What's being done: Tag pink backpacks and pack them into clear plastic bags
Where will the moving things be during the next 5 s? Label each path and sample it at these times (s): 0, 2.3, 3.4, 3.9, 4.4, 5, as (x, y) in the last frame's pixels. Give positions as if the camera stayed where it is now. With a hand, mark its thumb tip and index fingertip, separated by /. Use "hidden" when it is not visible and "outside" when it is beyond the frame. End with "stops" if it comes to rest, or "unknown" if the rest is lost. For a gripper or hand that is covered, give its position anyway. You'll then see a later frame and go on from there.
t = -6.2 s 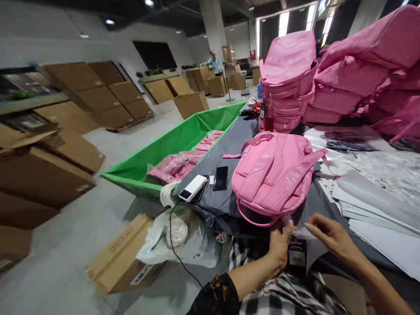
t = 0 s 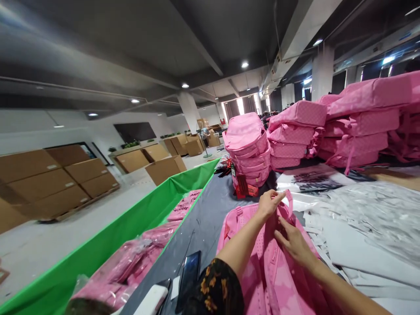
pink backpack: (266, 267) (268, 254) (269, 259) (270, 266) (276, 266) (267, 258)
left hand: (283, 194)/(281, 202) (261, 206)/(264, 211) (278, 186)/(270, 185) (275, 187)/(268, 184) (266, 205)/(262, 203) (248, 219)/(245, 212)
right hand: (275, 229)/(272, 219) (288, 235)/(287, 233) (278, 224)/(279, 215) (273, 217)/(269, 207) unknown

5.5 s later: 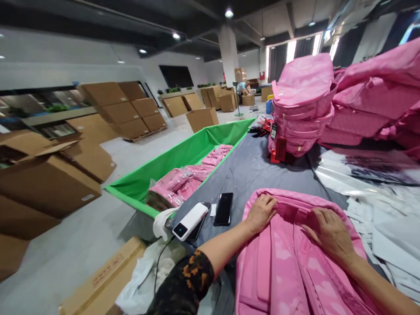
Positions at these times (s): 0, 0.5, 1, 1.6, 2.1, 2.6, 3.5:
pink backpack: (297, 262) (302, 249) (303, 242) (300, 234) (297, 229) (301, 214) (310, 236)
left hand: (278, 208)/(280, 202) (291, 196)/(288, 183) (313, 219)/(304, 194) (310, 217)/(304, 195) (303, 211)/(295, 197) (292, 188)/(289, 178) unknown
right hand: (304, 220)/(309, 210) (298, 190)/(306, 190) (322, 188)/(313, 182) (280, 181)/(274, 177) (265, 184)/(266, 183) (295, 199)/(289, 189) (311, 274)/(307, 272)

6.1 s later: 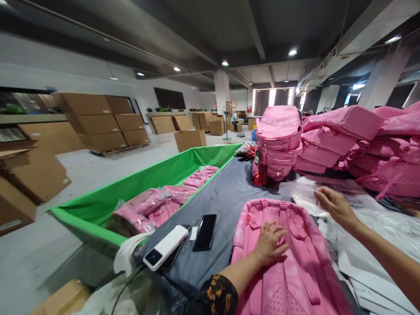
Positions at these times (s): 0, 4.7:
pink backpack: (283, 262) (275, 229)
clear plastic bag: (318, 199) (280, 262)
left hand: (294, 248)/(290, 234) outside
right hand: (316, 194)/(319, 203) outside

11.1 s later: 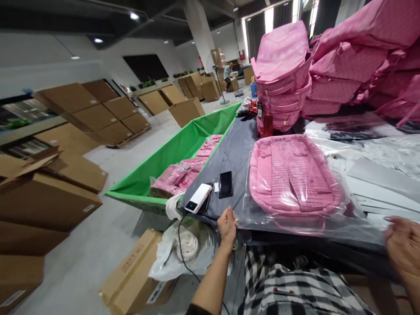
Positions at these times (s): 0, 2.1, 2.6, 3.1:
pink backpack: (292, 178) (283, 178) stops
clear plastic bag: (297, 191) (286, 185) stops
left hand: (229, 208)/(234, 221) (289, 205)/(277, 212) (292, 206)/(277, 211) (288, 205)/(277, 211)
right hand: (391, 216)/(379, 219) outside outside outside

